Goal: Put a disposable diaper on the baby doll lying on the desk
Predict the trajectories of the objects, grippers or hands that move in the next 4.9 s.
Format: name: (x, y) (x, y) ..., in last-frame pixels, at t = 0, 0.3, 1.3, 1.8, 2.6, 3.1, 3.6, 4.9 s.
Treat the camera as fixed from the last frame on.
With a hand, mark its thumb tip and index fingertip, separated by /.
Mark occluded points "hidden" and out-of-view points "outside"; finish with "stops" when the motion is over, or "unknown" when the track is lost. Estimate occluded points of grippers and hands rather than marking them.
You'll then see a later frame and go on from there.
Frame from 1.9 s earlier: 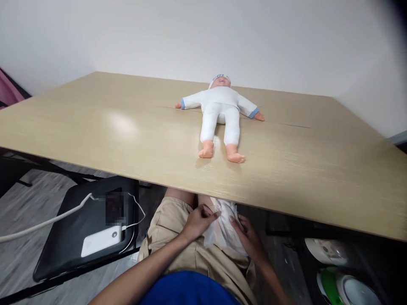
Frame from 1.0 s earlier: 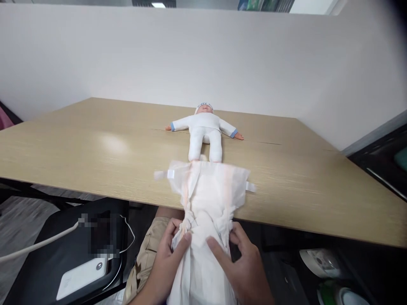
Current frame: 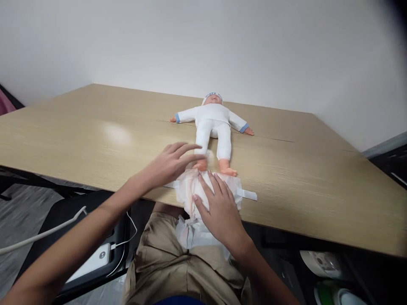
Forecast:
white disposable diaper: (202, 213) (202, 215) (211, 205) (210, 184) (209, 150) (209, 150) (209, 150) (211, 127)
baby doll in white outfit: (213, 119) (213, 119) (213, 108) (223, 108) (214, 119) (211, 123) (209, 123) (210, 133)
left hand: (184, 164)/(205, 157) (197, 159)/(228, 162) (230, 131)/(245, 128) (223, 117)/(236, 105) (200, 146)/(209, 132) (174, 148)/(192, 152) (180, 151)/(196, 148) (205, 106)/(202, 117)
right hand: (196, 195)/(199, 174) (197, 195)/(199, 176) (199, 170)/(201, 155) unknown

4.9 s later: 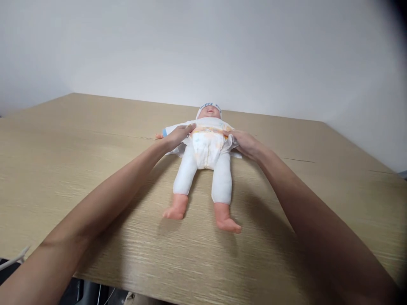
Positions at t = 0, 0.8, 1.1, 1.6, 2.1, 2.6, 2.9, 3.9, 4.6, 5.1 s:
white disposable diaper: (207, 147) (206, 169) (207, 176) (203, 177) (202, 180) (203, 180) (202, 177) (203, 171) (199, 177) (200, 177)
right hand: (220, 132)/(219, 136) (240, 153)/(241, 152) (233, 164)/(225, 157) (237, 178)/(241, 176) (246, 174)/(252, 184) (225, 159)/(235, 168) (223, 160)/(227, 164) (228, 177)/(219, 155) (192, 167)/(179, 164) (185, 153)/(184, 158)

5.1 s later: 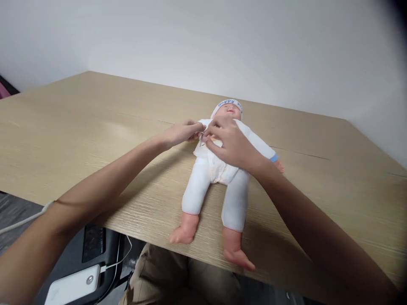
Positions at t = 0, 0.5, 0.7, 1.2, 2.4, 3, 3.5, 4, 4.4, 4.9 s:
left hand: (207, 128)/(195, 136) (220, 121)/(212, 132) (213, 124)/(207, 127) (217, 130)/(209, 136) (215, 184)/(204, 176) (213, 180)/(211, 174) (212, 179)/(204, 169) (214, 178)/(205, 165) (213, 173)/(210, 167) (212, 172)/(207, 165)
right hand: (207, 137)/(205, 142) (209, 133)/(221, 140) (214, 131)/(226, 139) (216, 129)/(226, 138) (234, 193)/(234, 190) (223, 182)/(224, 185) (222, 183)/(231, 177) (227, 178)/(237, 179) (229, 177)/(238, 179) (229, 180)/(229, 180)

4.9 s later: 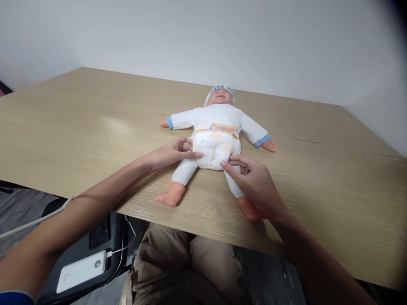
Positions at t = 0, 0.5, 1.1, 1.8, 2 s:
right hand: (222, 163)/(223, 163) (222, 162)/(225, 167) (223, 161)/(224, 156) (249, 153)/(251, 147) (254, 133)/(259, 128)

